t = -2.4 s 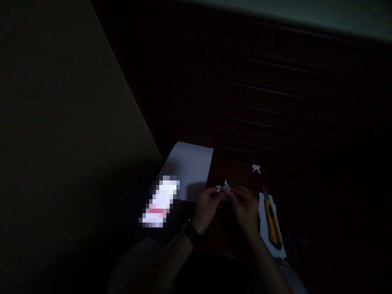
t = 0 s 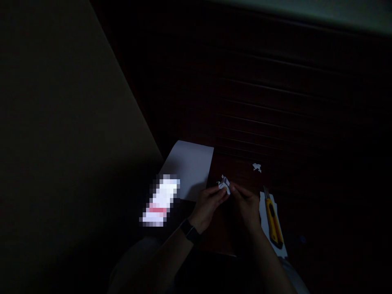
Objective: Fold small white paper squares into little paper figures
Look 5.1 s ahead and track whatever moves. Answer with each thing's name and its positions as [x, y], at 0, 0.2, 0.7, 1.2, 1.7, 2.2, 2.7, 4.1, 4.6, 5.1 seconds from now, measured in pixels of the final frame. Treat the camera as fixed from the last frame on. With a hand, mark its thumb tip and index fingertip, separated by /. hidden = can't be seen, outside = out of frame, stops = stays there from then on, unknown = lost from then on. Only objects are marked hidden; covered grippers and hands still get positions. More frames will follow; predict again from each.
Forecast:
small white folded paper figure: [224, 185] [224, 185] [226, 184] [225, 185] [226, 186] [226, 187] [224, 188] [226, 193] [229, 202] [229, 199]
left hand: [225, 190]/[229, 186] [226, 191]/[229, 187] [226, 191]/[230, 189] [218, 187]/[220, 182] [225, 187]/[225, 186] [225, 187]/[225, 186] [223, 185]/[222, 187] [229, 195]/[227, 195] [234, 204]/[230, 203] [231, 204]/[230, 194]

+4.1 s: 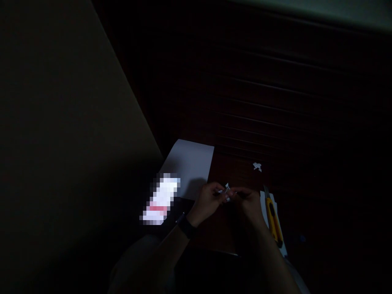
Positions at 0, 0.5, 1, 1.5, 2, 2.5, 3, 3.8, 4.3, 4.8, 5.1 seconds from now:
small white folded paper figure: [227, 192] [230, 201] [230, 198] [227, 195] [226, 195] [228, 195] [229, 196] [227, 197] [226, 195] stops
left hand: [230, 193]/[228, 194] [235, 203]/[230, 202] [232, 203]/[231, 193] [231, 197]/[226, 188] [229, 195]/[225, 189] [230, 196]/[226, 189] [230, 199]/[226, 190] [232, 199]/[230, 193] [229, 195]/[230, 190] [230, 194]/[227, 189] [230, 193]/[227, 189]
right hand: [230, 192]/[230, 189] [235, 199]/[232, 198] [235, 195]/[234, 197] [232, 193]/[232, 194] [226, 201]/[228, 198] [226, 202]/[225, 199] [227, 205]/[229, 203] [227, 206]/[229, 202] [227, 208]/[228, 193] [225, 205]/[228, 193] [225, 203]/[228, 192]

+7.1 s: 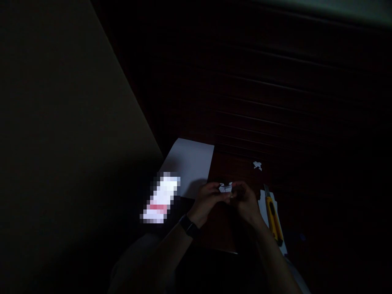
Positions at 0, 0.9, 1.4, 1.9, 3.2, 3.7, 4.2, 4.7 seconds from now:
small white folded paper figure: [225, 189] [225, 194] [223, 197] [224, 201] [224, 185] stops
left hand: [231, 195]/[227, 186] [223, 185]/[223, 183] [224, 186]/[224, 184] [226, 189]/[227, 189] [222, 185]/[224, 182] [222, 186]/[224, 184] [222, 186]/[224, 184] [227, 190]/[226, 186]
right hand: [226, 198]/[232, 187] [231, 190]/[228, 186] [230, 195]/[229, 192] [230, 195]/[230, 199] [232, 187]/[226, 181] stops

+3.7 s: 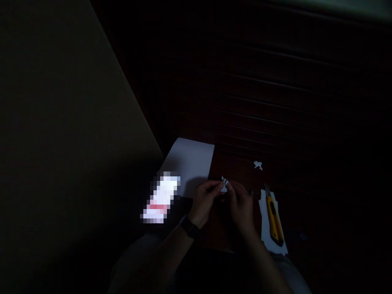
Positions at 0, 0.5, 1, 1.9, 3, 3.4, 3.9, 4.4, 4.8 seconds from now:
small white folded paper figure: [224, 185] [224, 186] [223, 185] [221, 189] [221, 190] [220, 190] [220, 190] [225, 192] [227, 195]
left hand: [223, 186]/[225, 183] [223, 186]/[224, 183] [227, 190]/[226, 185] [224, 195]/[224, 192] [223, 195]/[221, 193] [223, 195]/[221, 194] [222, 195]/[220, 194] [227, 195]/[225, 191] [225, 190]/[225, 190]
right hand: [232, 187]/[225, 182] [232, 187]/[225, 183] [231, 188]/[225, 183] [228, 191]/[222, 186] [227, 191]/[221, 189] [228, 191]/[221, 190] [227, 191]/[220, 189] [230, 190]/[226, 188] [231, 192]/[227, 191]

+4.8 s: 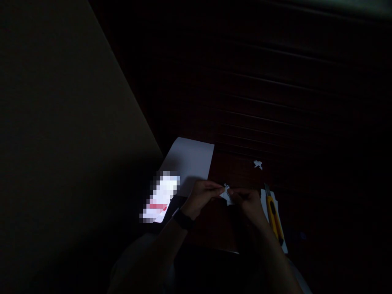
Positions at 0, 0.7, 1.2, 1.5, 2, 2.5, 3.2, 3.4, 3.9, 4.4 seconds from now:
small white folded paper figure: [227, 194] [227, 201] [228, 200] [229, 203] stops
left hand: [225, 189]/[224, 189] [226, 193]/[225, 195] [226, 189]/[226, 191] [227, 192]/[227, 193] [230, 196]/[229, 197] [229, 197]/[228, 196] [226, 192]/[226, 192] stops
right hand: [231, 191]/[227, 190] [233, 197]/[227, 198] [234, 195]/[232, 198] [232, 199]/[233, 200] [232, 200]/[235, 201] [235, 200]/[234, 202] stops

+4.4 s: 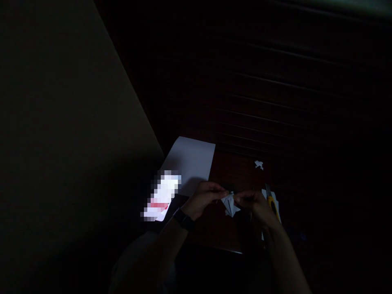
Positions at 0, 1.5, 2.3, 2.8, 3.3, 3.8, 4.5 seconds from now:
small white folded paper figure: [230, 204] [231, 202] [233, 201] [232, 198] stops
right hand: [236, 197]/[234, 200] [233, 197]/[232, 194] [236, 192]/[236, 199] [236, 189]/[237, 198] [237, 189]/[236, 199] [234, 188]/[233, 192] [234, 191]/[235, 194]

